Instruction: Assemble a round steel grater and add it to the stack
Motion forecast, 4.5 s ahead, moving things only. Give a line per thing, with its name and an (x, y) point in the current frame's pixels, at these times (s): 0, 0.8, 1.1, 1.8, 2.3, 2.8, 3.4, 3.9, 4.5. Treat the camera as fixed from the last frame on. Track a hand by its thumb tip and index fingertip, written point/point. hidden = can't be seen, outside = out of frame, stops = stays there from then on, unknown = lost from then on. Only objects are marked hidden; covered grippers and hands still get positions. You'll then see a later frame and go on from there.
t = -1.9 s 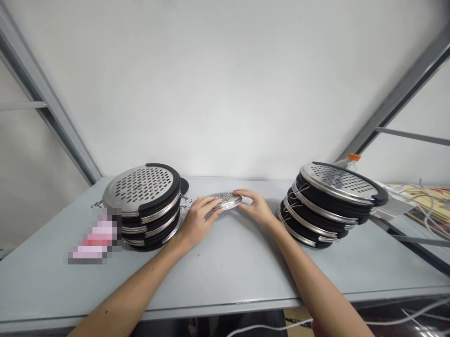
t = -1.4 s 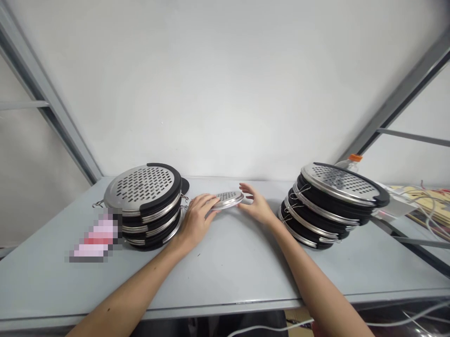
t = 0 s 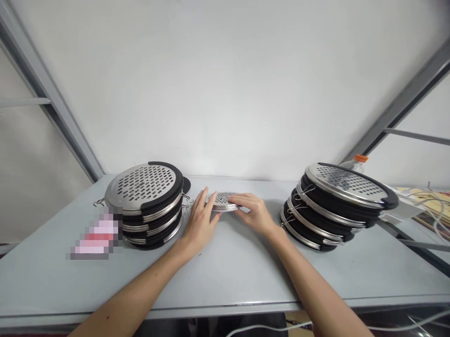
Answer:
round perforated steel grater disc: (224, 201) (226, 189) (230, 189) (228, 193) (226, 195) (225, 197) (227, 199) (228, 189) (231, 190)
left hand: (217, 212)/(219, 193) (214, 196)/(216, 192) (214, 196)/(218, 195) (220, 214)/(219, 191) (209, 211)/(218, 199) (211, 209)/(217, 195) (215, 208)/(223, 198) (213, 197)/(213, 189) (224, 213)/(224, 190)
right hand: (234, 208)/(227, 201) (241, 193)/(234, 189) (244, 191)/(240, 187) (241, 200)/(235, 191) (238, 202)/(232, 194) (235, 204)/(229, 197) (234, 205)/(231, 192) (240, 195)/(234, 194) (241, 198)/(239, 191)

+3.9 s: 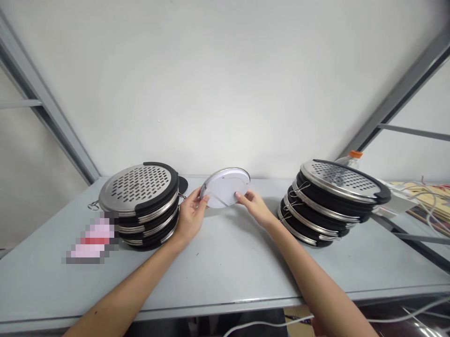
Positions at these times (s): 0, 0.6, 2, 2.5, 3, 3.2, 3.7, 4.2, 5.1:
round perforated steel grater disc: (225, 187) (228, 189) (224, 192) (225, 191) (220, 200) (223, 199) (220, 194) (225, 189) (221, 199)
left hand: (210, 196)/(209, 188) (220, 212)/(220, 189) (208, 194)/(210, 191) (215, 207)/(203, 187) (213, 210)/(220, 198) (212, 207)/(218, 198) (205, 199)/(206, 194) (208, 198)/(207, 189) (211, 210)/(217, 199)
right hand: (236, 193)/(231, 192) (238, 196)/(236, 190) (243, 188)/(234, 185) (238, 198)/(234, 189) (228, 209)/(222, 200) (229, 205)/(227, 191) (235, 195)/(233, 188) (244, 187)/(243, 183) (227, 211)/(224, 203)

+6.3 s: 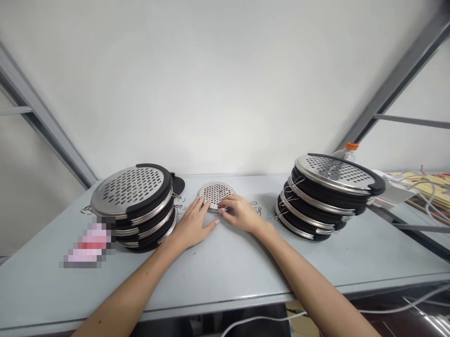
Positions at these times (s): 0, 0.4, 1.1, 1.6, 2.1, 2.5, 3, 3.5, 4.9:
round perforated steel grater disc: (216, 196) (220, 203) (216, 207) (226, 209) (232, 203) (239, 200) (242, 201) (243, 202) (242, 205)
round black plastic grater base: (177, 185) (177, 185) (177, 185) (177, 185) (177, 185) (177, 185) (177, 185) (177, 184) (235, 178)
left hand: (216, 221)/(211, 202) (218, 218)/(217, 211) (216, 220)/(210, 198) (222, 226)/(217, 196) (213, 215)/(208, 195) (210, 207)/(203, 192) (199, 196)/(187, 195) (200, 192)/(185, 188) (212, 205)/(200, 183)
right hand: (221, 212)/(218, 208) (229, 201)/(227, 191) (225, 204)/(221, 197) (224, 203)/(220, 197) (232, 197)/(227, 192) (238, 194)/(234, 190) (235, 196)/(234, 192) (235, 196)/(234, 194) (235, 190)/(234, 191)

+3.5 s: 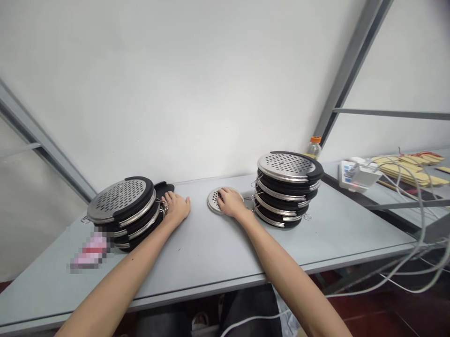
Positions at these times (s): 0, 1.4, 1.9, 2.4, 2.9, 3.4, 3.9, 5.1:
round perforated steel grater disc: (222, 201) (215, 203) (215, 203) (215, 197) (214, 191) (214, 185) (206, 198) (207, 202)
round black plastic grater base: (163, 192) (202, 181) (190, 189) (194, 197) (193, 199) (190, 212) (187, 209) (190, 213)
left hand: (188, 197)/(175, 195) (190, 206)/(177, 189) (188, 207)/(191, 200) (186, 213)/(192, 207) (184, 215)/(190, 206) (192, 223)/(201, 219) (196, 225)/(195, 205) (192, 216)/(195, 215)

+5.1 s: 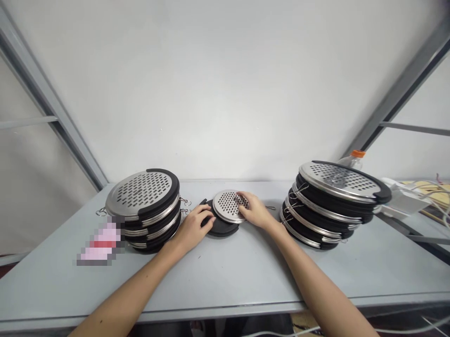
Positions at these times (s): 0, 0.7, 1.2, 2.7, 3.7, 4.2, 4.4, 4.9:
round perforated steel grater disc: (230, 205) (228, 207) (228, 205) (223, 210) stops
left hand: (213, 219)/(215, 219) (222, 235)/(218, 209) (216, 226)/(217, 209) (216, 230)/(220, 210) (217, 229)/(211, 201) (216, 228)/(210, 199) (217, 228)/(203, 194) (217, 228)/(210, 201)
right hand: (241, 206)/(235, 194) (236, 203)/(240, 196) (239, 200)/(243, 192) (232, 204)/(227, 198) (240, 226)/(235, 197) stops

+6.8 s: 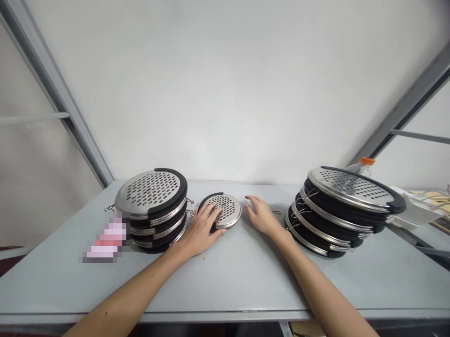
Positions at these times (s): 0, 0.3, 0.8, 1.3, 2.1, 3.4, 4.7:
round perforated steel grater disc: (223, 210) (223, 212) (227, 205) (228, 191) hidden hidden hidden
round black plastic grater base: (218, 212) (218, 214) (222, 208) (228, 208) (227, 219) (227, 223) (227, 223)
small bent wire clip: (276, 213) (276, 213) hidden hidden hidden (253, 208) (245, 201)
left hand: (223, 231)/(224, 210) (223, 232)/(225, 211) (224, 221)/(226, 207) (210, 202)/(217, 199) (227, 249)/(223, 202) (230, 249)/(225, 212) (230, 248)/(225, 212)
right hand: (246, 205)/(243, 198) (248, 209)/(253, 198) (245, 208)/(242, 190) (240, 205)/(241, 197) (237, 209)/(234, 208) (256, 208)/(253, 209) (249, 199)/(242, 195)

